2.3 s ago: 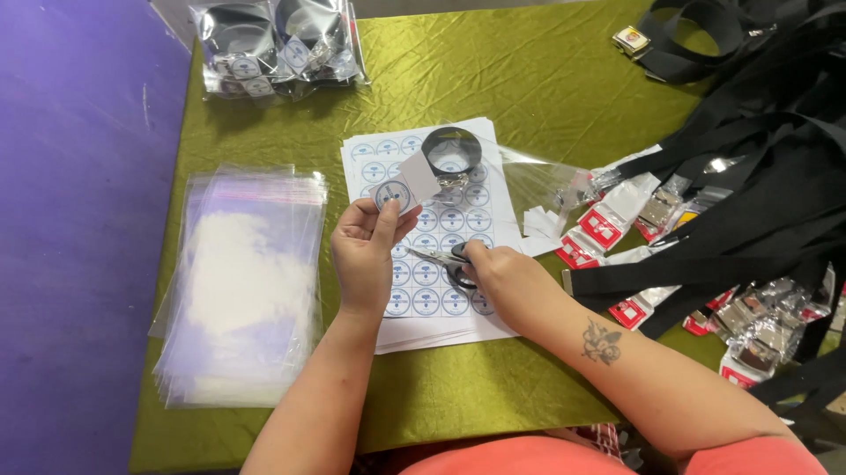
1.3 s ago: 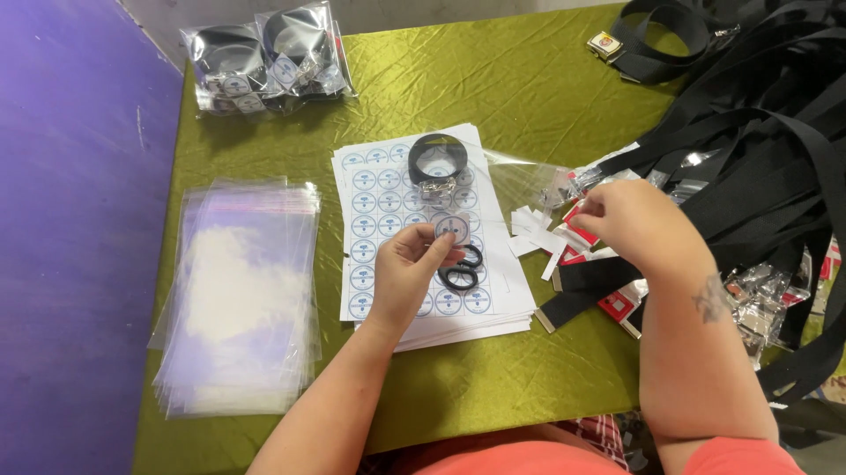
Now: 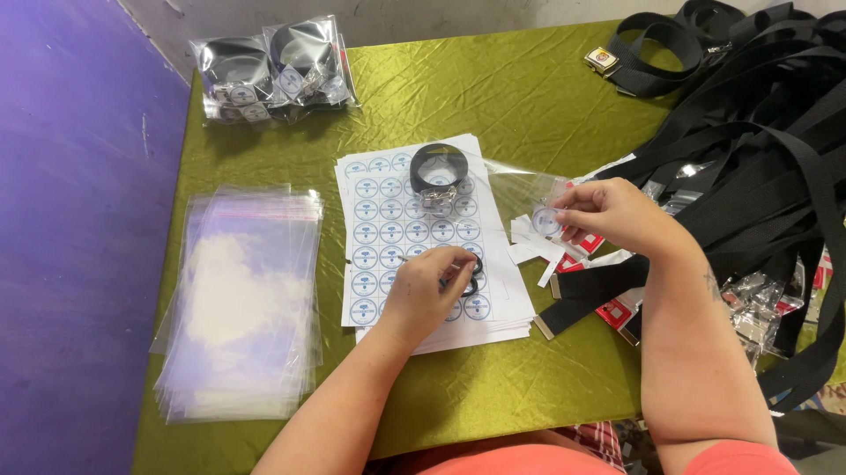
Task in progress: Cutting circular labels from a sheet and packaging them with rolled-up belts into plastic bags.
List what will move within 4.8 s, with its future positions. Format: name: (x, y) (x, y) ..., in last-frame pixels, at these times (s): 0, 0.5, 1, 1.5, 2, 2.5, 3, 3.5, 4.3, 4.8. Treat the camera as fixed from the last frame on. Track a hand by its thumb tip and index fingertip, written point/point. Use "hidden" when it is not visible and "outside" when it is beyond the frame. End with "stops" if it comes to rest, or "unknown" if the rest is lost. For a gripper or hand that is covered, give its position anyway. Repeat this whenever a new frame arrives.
small cut-out logo label: (547, 219) (481, 194) (457, 199) (457, 193) (461, 185) (439, 196) (434, 206) (423, 216) stops
clear bag with rolled black belt: (452, 178) (452, 178) (452, 178) (433, 178) (436, 180) (448, 198) (448, 201) (449, 202) stops
left hand: (469, 266)/(470, 257) (479, 285)/(474, 238) (482, 274)/(466, 231) (482, 274)/(466, 237) (484, 271)/(466, 227) (500, 291)/(482, 240) (409, 243)/(387, 202) (412, 242)/(397, 208) (412, 242)/(407, 217) (420, 245)/(413, 225)
right hand: (560, 221)/(552, 215) (494, 196)/(487, 189) (473, 198)/(464, 189) (465, 196)/(461, 180) (471, 191)/(473, 178) (467, 209)/(446, 191) (462, 215)/(434, 205) (465, 217)/(437, 199) (468, 220)/(435, 210) (570, 220)/(545, 219)

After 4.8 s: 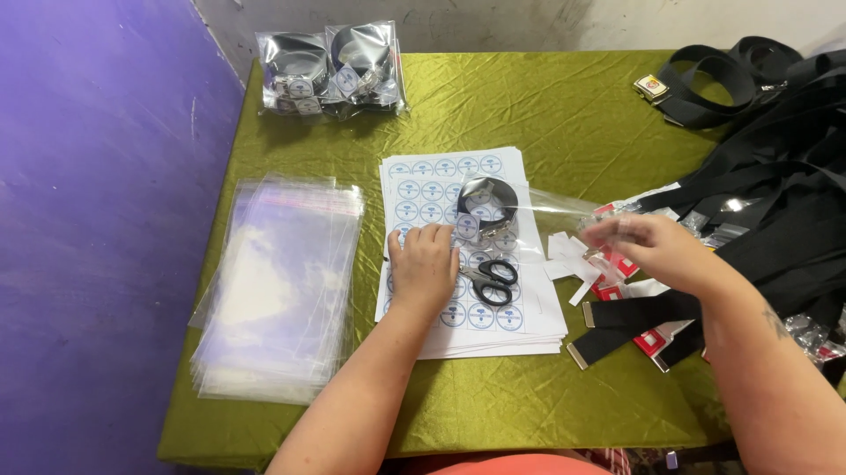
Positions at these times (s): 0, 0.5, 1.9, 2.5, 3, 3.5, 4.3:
small cut-out logo label: (467, 227) (489, 249) (511, 242) (519, 254) (514, 260) (521, 259) (519, 249)
clear bag with rolled black belt: (496, 214) (503, 228) (486, 216) (487, 227) (480, 232) (486, 234) (486, 229)
left hand: (456, 251)/(451, 231) (485, 256)/(471, 236) (454, 191)/(455, 190) (453, 196)/(458, 198) (450, 195)/(455, 202) (444, 197)/(441, 193) (434, 201)/(442, 183)
right hand: (612, 241)/(586, 238) (558, 241)/(557, 243) (543, 197)/(539, 192) (548, 193)/(542, 187) (537, 206)/(541, 189) (545, 211)/(540, 195) (552, 205)/(554, 185)

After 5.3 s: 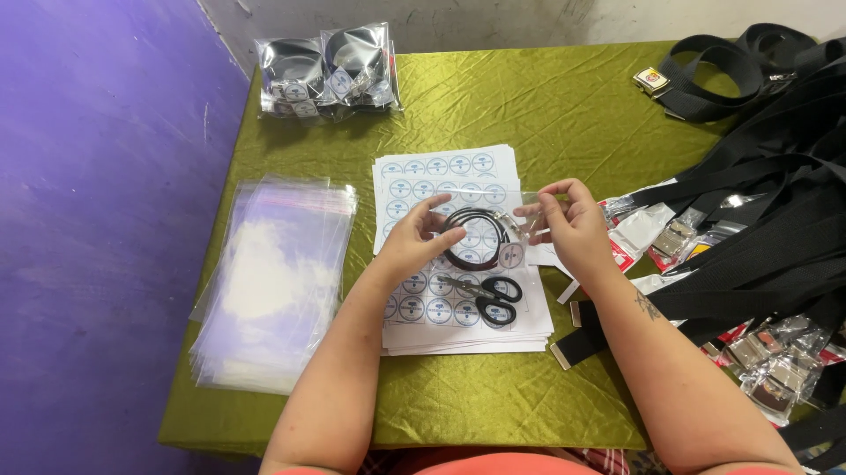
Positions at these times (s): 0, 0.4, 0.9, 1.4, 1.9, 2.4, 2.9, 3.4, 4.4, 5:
small cut-out logo label: (512, 255) (507, 226) (472, 254) (467, 249) (467, 247) (478, 226) (490, 186) (423, 88) (266, 73) (264, 69)
clear bag with rolled black belt: (478, 236) (481, 199) (471, 217) (474, 217) (475, 215) (495, 198) (513, 166) (446, 65) (284, 55) (279, 55)
left hand: (462, 235)/(447, 198) (423, 191)/(448, 184) (439, 203)/(445, 190) (452, 214)/(447, 203) (449, 209)/(439, 199) (459, 215)/(445, 195) (466, 272)/(443, 228) (469, 272)/(455, 235) (465, 285)/(466, 242) (462, 291)/(458, 243)
right hand: (542, 194)/(540, 194) (557, 194)/(556, 193) (521, 203)/(508, 210) (504, 219)/(500, 210) (501, 225)/(501, 208) (513, 210)/(514, 196) (533, 177)/(534, 174) (460, 70)/(467, 69) (289, 53)/(305, 49) (296, 50)/(301, 43)

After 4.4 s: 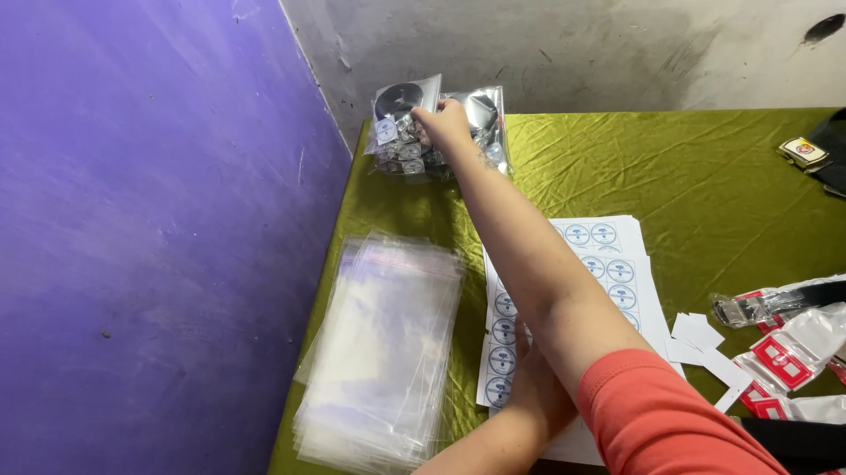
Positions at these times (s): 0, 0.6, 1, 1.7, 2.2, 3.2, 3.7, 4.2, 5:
black belt with silver buckle: hidden hidden hidden hidden hidden outside outside outside (739, 256)
left hand: (594, 369)/(593, 319) (590, 376)/(584, 319) (620, 372)/(601, 328) (581, 340)/(575, 317) (576, 339)/(550, 292) (578, 336)/(549, 292) (582, 336)/(551, 297) (652, 343)/(615, 281) (603, 250)/(608, 230)
right hand: (411, 113)/(423, 108) (420, 111)/(423, 103) (499, 165)/(501, 156) (651, 381)/(646, 365) (830, 309)/outside outside unknown

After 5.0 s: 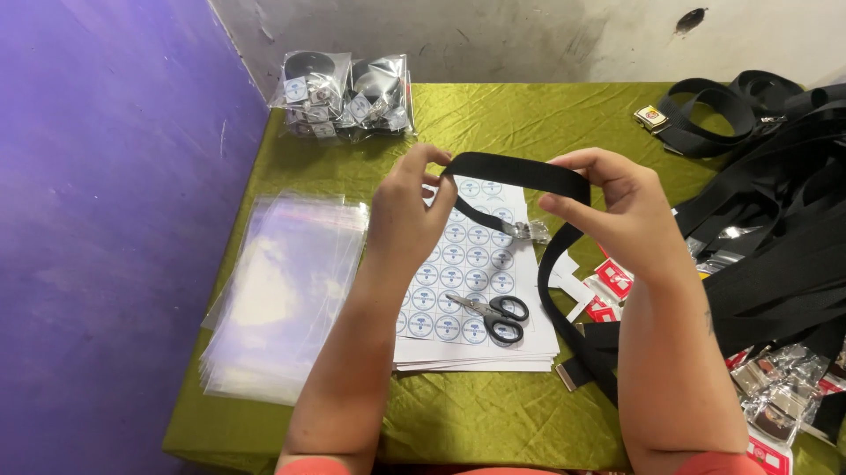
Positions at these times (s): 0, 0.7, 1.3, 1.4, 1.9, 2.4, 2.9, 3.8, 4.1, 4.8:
black belt with silver buckle: (522, 172) (448, 182) (448, 196) (454, 199) (446, 173) (402, 155) (435, 228) (496, 187) (477, 178) (486, 179)
left hand: (446, 182)/(447, 164) (369, 201)/(372, 197) (461, 213)/(461, 162) (475, 220)/(480, 172) (427, 175)/(431, 164) (383, 193)/(383, 141) (486, 208)/(500, 181) (493, 192)/(493, 174) (479, 180)/(474, 169) (488, 182)/(489, 172)
right hand: (539, 203)/(546, 165) (635, 171)/(625, 153) (535, 202)/(523, 181) (523, 205)/(514, 182) (542, 199)/(529, 164) (580, 228)/(571, 222) (568, 180)/(561, 170) (500, 192)/(495, 183) (499, 187)/(505, 162) (482, 207)/(484, 208)

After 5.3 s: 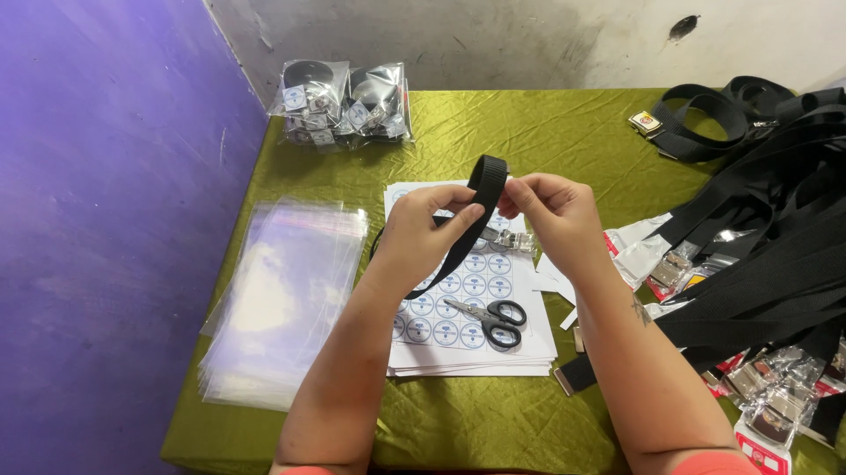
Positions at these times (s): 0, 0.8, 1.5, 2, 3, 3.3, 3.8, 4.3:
black belt with silver buckle: (481, 198) (502, 206) (487, 199) (460, 190) (487, 194) (482, 197) (483, 235) (504, 184)
left hand: (482, 207)/(479, 199) (502, 236)/(498, 201) (483, 216)/(482, 192) (459, 177)/(466, 169) (492, 199)/(491, 179) (482, 199)/(481, 179) (491, 234)/(487, 228) (469, 194)/(493, 193)
right hand: (509, 182)/(501, 199) (515, 182)/(512, 172) (514, 191)/(521, 193) (476, 220)/(466, 203) (497, 192)/(492, 197) (502, 190)/(489, 199) (496, 248)/(491, 211) (549, 170)/(527, 164)

